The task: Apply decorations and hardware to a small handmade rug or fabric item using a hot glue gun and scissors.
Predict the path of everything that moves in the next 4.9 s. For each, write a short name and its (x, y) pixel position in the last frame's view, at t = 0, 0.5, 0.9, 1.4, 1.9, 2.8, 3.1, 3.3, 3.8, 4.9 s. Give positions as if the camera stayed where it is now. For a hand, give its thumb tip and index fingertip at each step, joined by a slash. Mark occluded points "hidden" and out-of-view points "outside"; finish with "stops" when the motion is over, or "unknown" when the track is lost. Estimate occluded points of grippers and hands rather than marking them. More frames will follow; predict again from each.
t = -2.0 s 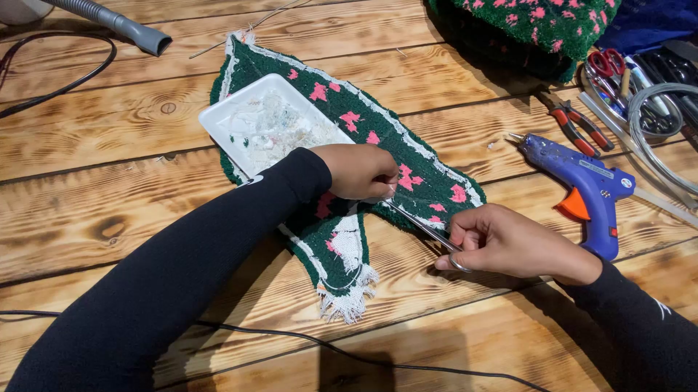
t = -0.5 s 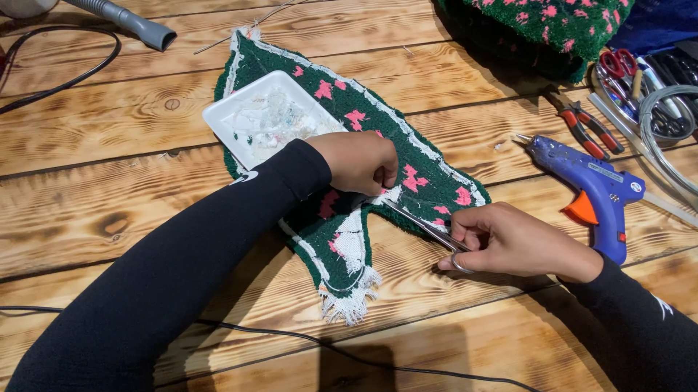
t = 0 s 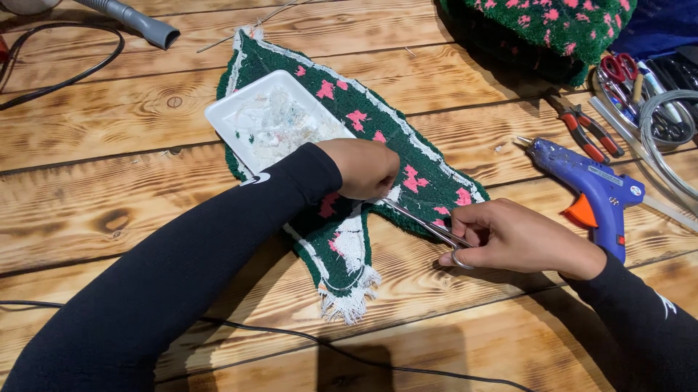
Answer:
silver metal scissors: (434, 230) (434, 228) (433, 227) (432, 228) (432, 228) (439, 213) (443, 211) (446, 211) (453, 205) (456, 207)
left hand: (382, 190)/(379, 190) (379, 198)/(379, 190) (383, 185)/(379, 186) (383, 193)/(379, 188) (384, 195)/(382, 189) (342, 145)/(335, 140) (289, 140)/(283, 137) (282, 134)/(283, 129) (373, 178)/(373, 147) (274, 131)/(281, 123)
right hand: (439, 266)/(472, 247) (441, 262)/(474, 240) (448, 258)/(472, 239) (445, 258)/(468, 242) (449, 253)/(471, 241) (451, 252)/(478, 240) (454, 248)/(485, 234) (454, 247)/(486, 232) (472, 234)/(489, 227) (472, 246)/(496, 232)

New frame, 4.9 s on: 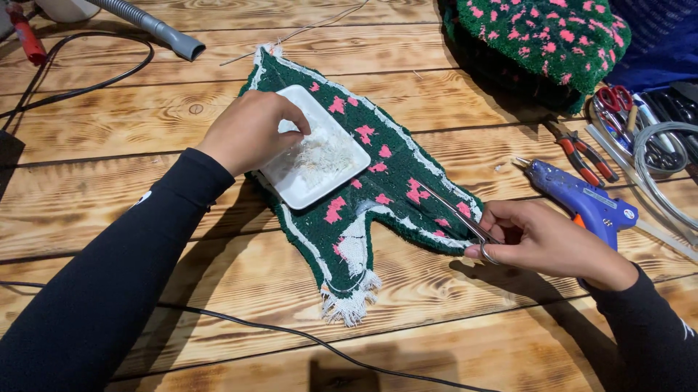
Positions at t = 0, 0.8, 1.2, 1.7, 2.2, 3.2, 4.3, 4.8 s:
silver metal scissors: (462, 218) (472, 222) (448, 180) (404, 223) (340, 268) (358, 185) (349, 189) (349, 187)
green and pink leaf-shaped rug with white edging: (362, 181) (362, 181) (362, 182) (355, 186) (364, 197) (358, 194) stops
white foam tray with scraps: (299, 148) (299, 148) (299, 148) (320, 126) (362, 129) (363, 114) stops
left hand: (296, 138)/(303, 131) (364, 221)/(358, 206) (324, 253)/(308, 235) (278, 217)/(274, 198) (273, 171)/(275, 158) (288, 192)/(287, 189) (298, 189)/(291, 192) (299, 188)/(292, 190)
right hand: (476, 255)/(500, 244) (481, 268)/(501, 258) (446, 204)/(463, 181) (419, 253)/(430, 234) (354, 309)/(368, 292) (378, 212)/(383, 191) (373, 207)/(375, 196) (372, 203)/(373, 193)

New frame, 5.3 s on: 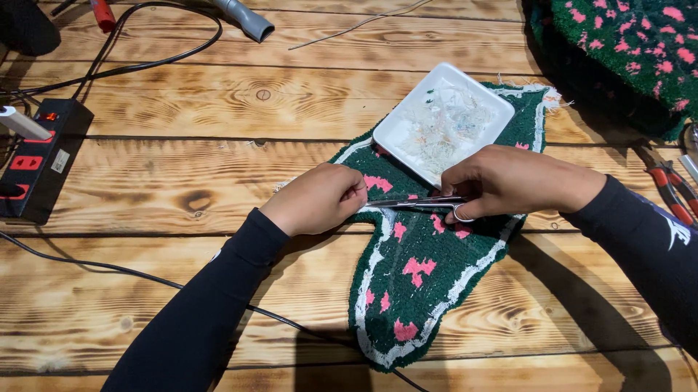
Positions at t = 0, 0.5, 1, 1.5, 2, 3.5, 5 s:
silver metal scissors: (419, 203) (420, 201) (416, 205) (418, 206) (414, 208) (409, 214) (405, 215)
left hand: (363, 198)/(355, 200) (363, 199)/(355, 200) (363, 198)/(355, 198) (359, 204)/(349, 202) (362, 202)/(350, 202) (361, 199)/(349, 199) (332, 195)/(331, 184)
right hand: (448, 222)/(448, 205) (448, 219)/(450, 204) (440, 225)/(440, 213) (443, 235)/(452, 216) (445, 224)/(449, 218) (440, 230)/(456, 222) (426, 247)/(445, 220)

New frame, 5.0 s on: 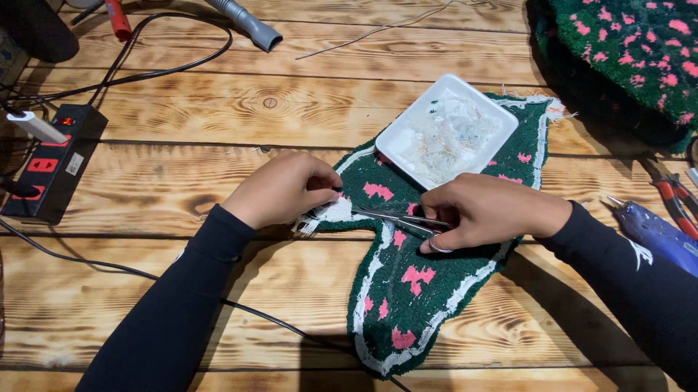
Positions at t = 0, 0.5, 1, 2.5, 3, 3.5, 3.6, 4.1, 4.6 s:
left hand: (334, 198)/(334, 188) (335, 208)/(341, 194) (344, 213)/(340, 204) (348, 209)/(340, 204) stops
right hand: (426, 253)/(446, 226) (414, 247)/(432, 229) (438, 235)/(445, 229) (433, 223)/(456, 213) (432, 226)/(447, 218) (431, 229)/(441, 220) (429, 227)/(438, 218) (426, 234)/(431, 228) (422, 237)/(436, 225)

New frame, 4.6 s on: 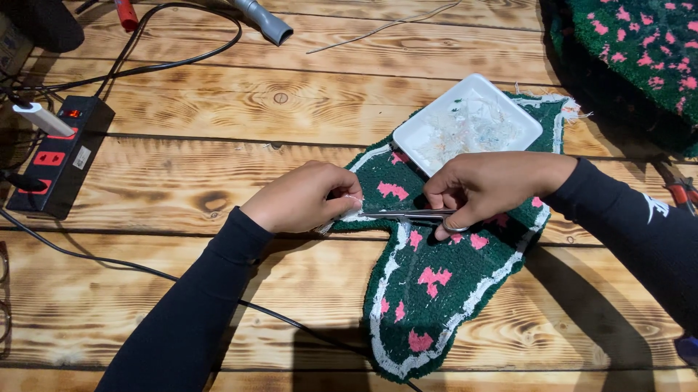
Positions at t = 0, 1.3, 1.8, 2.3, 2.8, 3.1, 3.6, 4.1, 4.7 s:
silver metal scissors: (412, 216) (406, 217) (405, 219) (402, 219) (401, 218) (401, 217) (400, 218) (395, 210) (403, 217)
left hand: (358, 204)/(351, 201) (360, 198)/(352, 198) (359, 198)/(353, 196) (341, 194)/(351, 176) (345, 200)/(343, 196) (336, 203)/(339, 196) (341, 207)/(349, 198) (332, 209)/(333, 198) (339, 205)/(324, 206)

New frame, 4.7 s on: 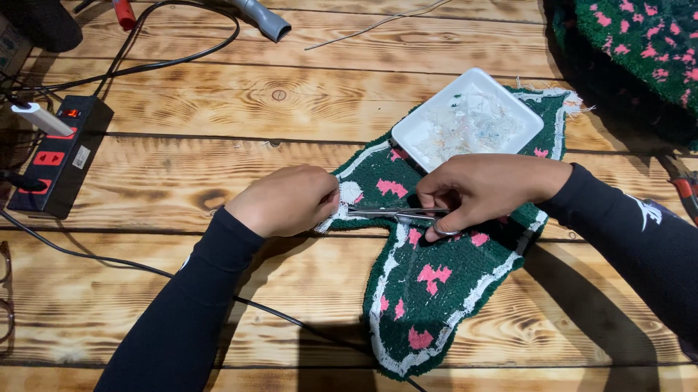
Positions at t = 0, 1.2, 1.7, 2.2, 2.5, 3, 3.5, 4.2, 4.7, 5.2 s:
left hand: (337, 201)/(323, 203) (333, 207)/(336, 202) (347, 204)/(339, 202) (347, 203)/(339, 201) (347, 202)/(339, 199) (348, 203)/(340, 200) (345, 205)/(332, 203) stops

